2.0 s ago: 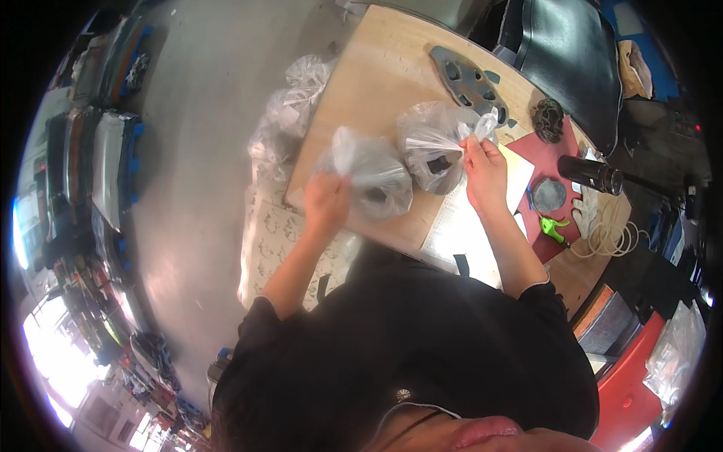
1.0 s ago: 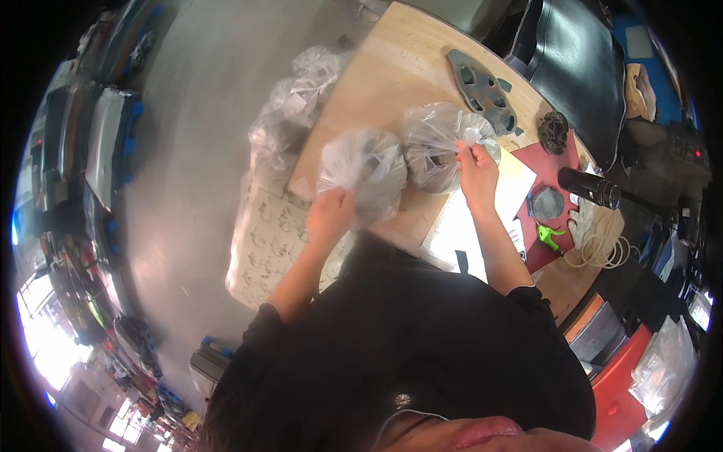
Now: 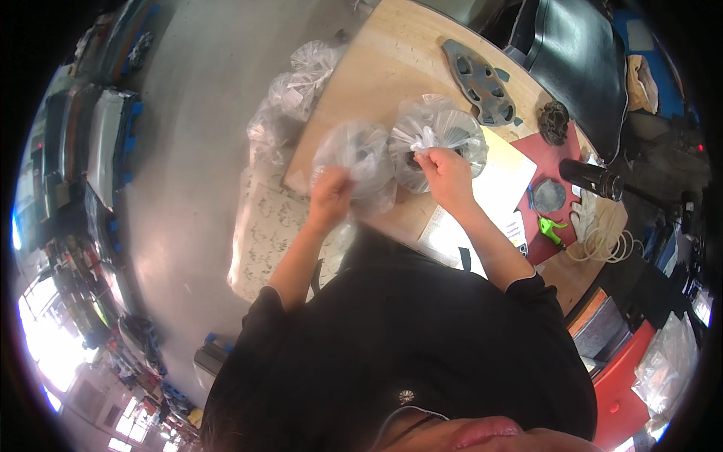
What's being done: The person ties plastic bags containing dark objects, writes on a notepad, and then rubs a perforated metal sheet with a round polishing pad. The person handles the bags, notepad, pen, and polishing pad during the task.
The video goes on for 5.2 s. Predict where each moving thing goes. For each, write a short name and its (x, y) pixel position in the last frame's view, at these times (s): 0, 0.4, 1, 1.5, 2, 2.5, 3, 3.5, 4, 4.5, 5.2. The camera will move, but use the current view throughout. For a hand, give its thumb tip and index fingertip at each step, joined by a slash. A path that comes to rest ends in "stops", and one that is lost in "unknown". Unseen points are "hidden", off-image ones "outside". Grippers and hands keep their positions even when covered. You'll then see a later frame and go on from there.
clear plastic bag of dark pieces: (357, 164) (356, 162) (353, 165) (357, 164) (353, 165) (361, 162) (357, 161) (371, 156) (373, 163) (363, 160) (358, 158)
left hand: (352, 180)/(352, 178) (359, 183)/(362, 177) (346, 188)/(341, 182) (359, 174)/(347, 174) (360, 196)/(341, 182) (358, 175)/(349, 176) (350, 173)/(347, 174) (382, 158)/(375, 162) (384, 151)/(371, 149) (399, 166)/(399, 161) (400, 167)/(402, 158)
right hand: (419, 156)/(426, 162) (406, 160)/(414, 167) (423, 158)/(429, 164) (451, 131)/(448, 143) (471, 132)/(461, 137) (469, 138)/(459, 140) (465, 137)/(455, 138) (452, 135)/(443, 137) (456, 147)/(451, 138) (423, 149)/(422, 151) (393, 163)/(414, 163)

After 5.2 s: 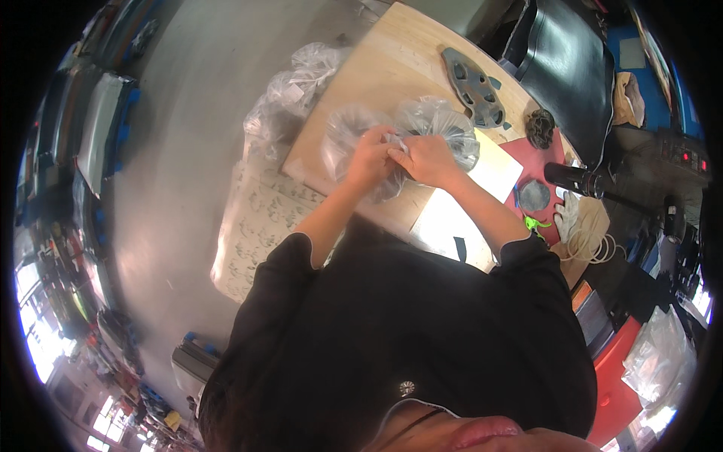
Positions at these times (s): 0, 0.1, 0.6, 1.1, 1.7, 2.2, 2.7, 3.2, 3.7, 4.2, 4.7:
left hand: (397, 158)/(401, 150) (397, 157)/(400, 149) (398, 138)/(395, 135) (397, 175)/(408, 167) (404, 149)/(406, 141) (390, 147)/(393, 146) (390, 147)/(389, 145) (401, 146)/(398, 142) (398, 147)/(402, 136) (405, 157)/(400, 137) (411, 155)/(405, 138)
right hand: (393, 152)/(411, 155) (396, 148)/(409, 154) (407, 142)/(411, 150) (408, 146)/(409, 152) (416, 151)/(418, 149) (423, 166)/(425, 162) (403, 151)/(405, 151) (402, 153)/(403, 147) (405, 148)/(408, 149) (409, 154)/(414, 148) (412, 150)/(419, 144)

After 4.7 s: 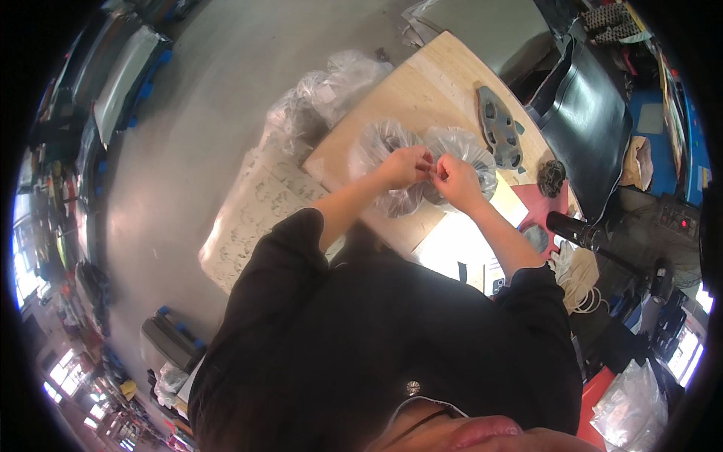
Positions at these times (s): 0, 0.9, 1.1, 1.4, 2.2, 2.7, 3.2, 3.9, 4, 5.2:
clear plastic bag of dark pieces: (386, 160) (388, 172) (389, 172) (387, 168) (388, 171) (387, 162) (387, 162) (384, 163) (383, 165) (372, 178)
left hand: (431, 179)/(428, 162) (428, 169)/(434, 172) (429, 171)/(433, 173) (431, 170)/(428, 168) (422, 168)/(417, 167) (403, 185)/(397, 172) (393, 182)/(386, 180) (394, 201)/(386, 198) (393, 204)/(385, 201) (377, 224)/(378, 224)
right hand: (434, 175)/(442, 171) (434, 170)/(437, 168) (435, 171)/(440, 170) (436, 169)/(441, 167) (437, 180)/(444, 173) (442, 193)/(445, 181) (461, 177)/(459, 175) (408, 184)/(418, 184) (407, 184)/(417, 184) (396, 175)/(404, 178)

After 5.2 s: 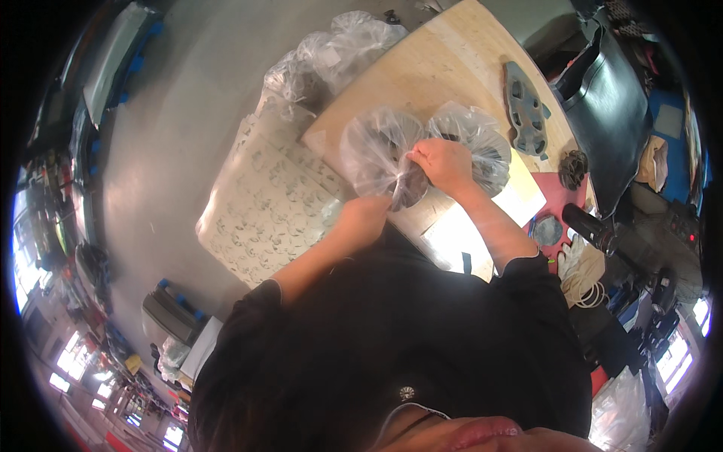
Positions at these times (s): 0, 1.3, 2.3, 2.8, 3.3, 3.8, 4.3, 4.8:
left hand: (386, 209)/(387, 208) (432, 193)/(423, 194) (433, 173)/(436, 166) (423, 169)/(428, 165) (432, 179)/(430, 178) (432, 169)/(429, 170) (429, 199)/(436, 198) (426, 178)/(434, 172)
right hand: (410, 155)/(419, 158) (433, 188)/(444, 159) (429, 184)/(442, 156) (442, 181)/(437, 169) (442, 169)/(435, 171) (440, 171)/(438, 173) (440, 182)/(439, 181) (445, 180)/(450, 181)

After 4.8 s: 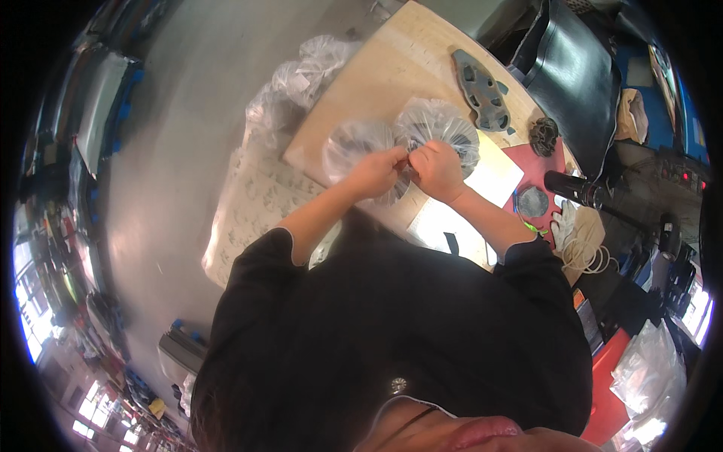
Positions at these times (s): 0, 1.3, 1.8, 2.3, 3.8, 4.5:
clear plastic bag of dark pieces: (361, 156) (369, 171) (368, 167) (363, 160) stops
left hand: (396, 170)/(403, 164) (384, 158)/(393, 159) (395, 157)/(395, 154) (403, 167)/(403, 164) (402, 171)/(400, 167) (407, 181)/(405, 182)
right hand: (412, 168)/(417, 168) (417, 185)/(421, 188) (410, 163)/(404, 169) (400, 173)/(404, 164) (409, 163)/(416, 166) (410, 166)/(417, 163)

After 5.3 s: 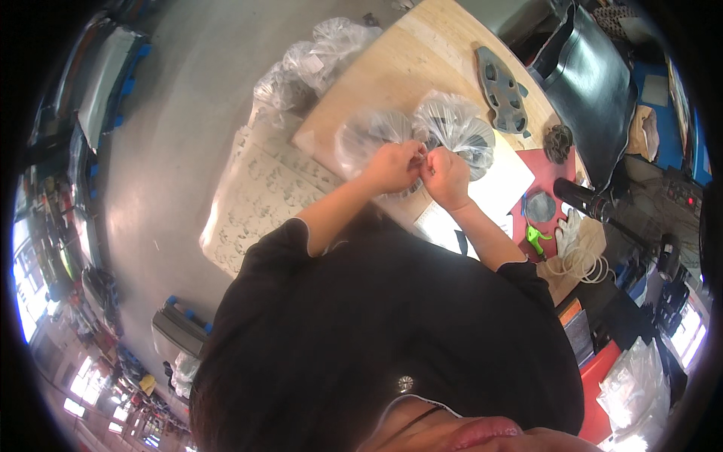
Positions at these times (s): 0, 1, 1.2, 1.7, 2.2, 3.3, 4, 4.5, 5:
clear plastic bag of dark pieces: (375, 147) (379, 152) (378, 152) (379, 155) (378, 157) (373, 147) (373, 148) (383, 146) (372, 104)
fuller clear plastic bag of dark pieces: (454, 134) (455, 135) (454, 136) (454, 136) (453, 135) (451, 139) (445, 132) (442, 117) (414, 41)
left hand: (418, 167)/(422, 152) (419, 157)/(411, 154) (413, 156)/(409, 154) (411, 155)/(408, 154) (405, 153)/(411, 153) (427, 155)/(414, 144) (421, 140)/(412, 144) (400, 86)/(396, 89) (398, 51)/(382, 43)
right hand: (427, 164)/(431, 162) (429, 160)/(435, 154) (427, 168)/(436, 161) (421, 168)/(430, 164) (427, 166)/(428, 170) (480, 211)/(476, 215) (470, 221)/(468, 224) (471, 229)/(469, 231) (514, 225)/(515, 227)

